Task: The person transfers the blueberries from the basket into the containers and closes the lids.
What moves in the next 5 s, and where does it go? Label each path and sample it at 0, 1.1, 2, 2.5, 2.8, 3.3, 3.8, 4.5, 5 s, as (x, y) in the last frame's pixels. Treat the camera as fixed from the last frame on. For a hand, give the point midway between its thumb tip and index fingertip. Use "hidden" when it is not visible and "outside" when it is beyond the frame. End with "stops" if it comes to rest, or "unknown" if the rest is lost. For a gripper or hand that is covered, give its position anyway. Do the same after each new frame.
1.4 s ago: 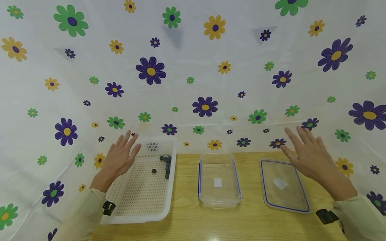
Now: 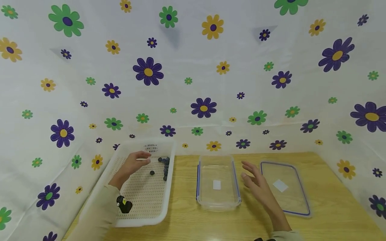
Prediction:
dark blueberry: (152, 173) (153, 172) (151, 162) (155, 148) (163, 146) (184, 155) (207, 167) (229, 186) (229, 186)
left hand: (153, 157) (157, 170) (154, 161) (159, 148) (166, 145) (188, 156) (209, 167) (220, 175) (216, 171)
right hand: (242, 166) (235, 173) stops

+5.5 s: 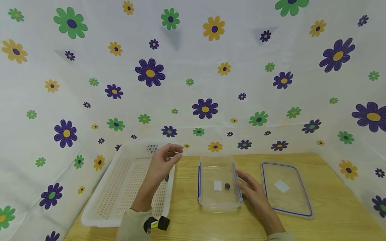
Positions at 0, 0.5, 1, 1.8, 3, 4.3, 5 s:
dark blueberry: (162, 160) (162, 160) (162, 160) (162, 161) (167, 144) (212, 169) (232, 194)
left hand: (184, 151) (163, 146) (162, 154) (163, 162) (170, 143) (213, 168) (216, 172)

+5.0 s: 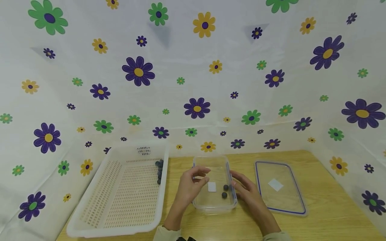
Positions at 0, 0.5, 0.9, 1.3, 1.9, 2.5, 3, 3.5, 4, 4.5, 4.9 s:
pale blue blueberry: (157, 163) (157, 163) (157, 163) (157, 163) (157, 163) (152, 158) (158, 147) (174, 147) (188, 155) (205, 166) (211, 174)
left hand: (210, 173) (187, 164) (162, 148) (159, 149) (159, 162) (156, 157) (160, 147) (175, 148) (189, 155) (206, 165) (211, 171)

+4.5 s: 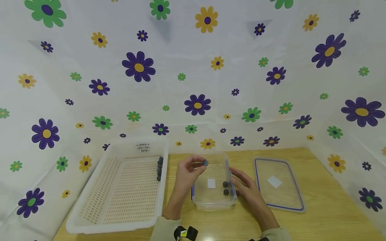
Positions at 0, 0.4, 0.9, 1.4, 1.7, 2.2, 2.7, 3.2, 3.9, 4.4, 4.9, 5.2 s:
pale blue blueberry: (206, 163) (211, 171) (217, 184) stops
dark blueberry: (161, 159) (161, 159) (161, 159) (161, 159) (161, 159) (161, 159) (161, 159) (161, 159) (159, 155) (159, 148) (170, 148) (178, 154)
left hand: (206, 162) (211, 168) (211, 169) (207, 160) (191, 151) (154, 130) (157, 141) (162, 157) (160, 156) (161, 147) (172, 149) (181, 154)

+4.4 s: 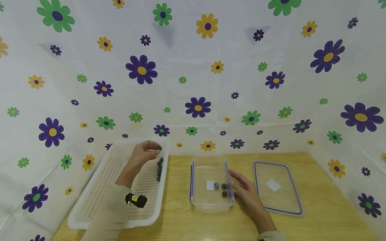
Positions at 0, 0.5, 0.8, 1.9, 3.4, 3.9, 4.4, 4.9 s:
dark blueberry: (159, 148) (170, 149) (177, 155) (206, 174) (220, 192) stops
left hand: (162, 148) (172, 149) (180, 155) (208, 172) (179, 159) (160, 146) (159, 146) (160, 156)

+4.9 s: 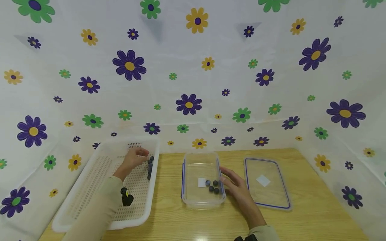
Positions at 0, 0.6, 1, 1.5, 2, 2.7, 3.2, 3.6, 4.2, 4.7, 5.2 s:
dark blueberry: (150, 161) (150, 161) (147, 158) (145, 150) (153, 148) (184, 159) (194, 168) (197, 172) (208, 203) stops
left hand: (151, 154) (152, 160) (150, 158) (148, 148) (156, 147) (186, 157) (195, 166) (197, 169) (200, 168) (184, 162) (157, 145)

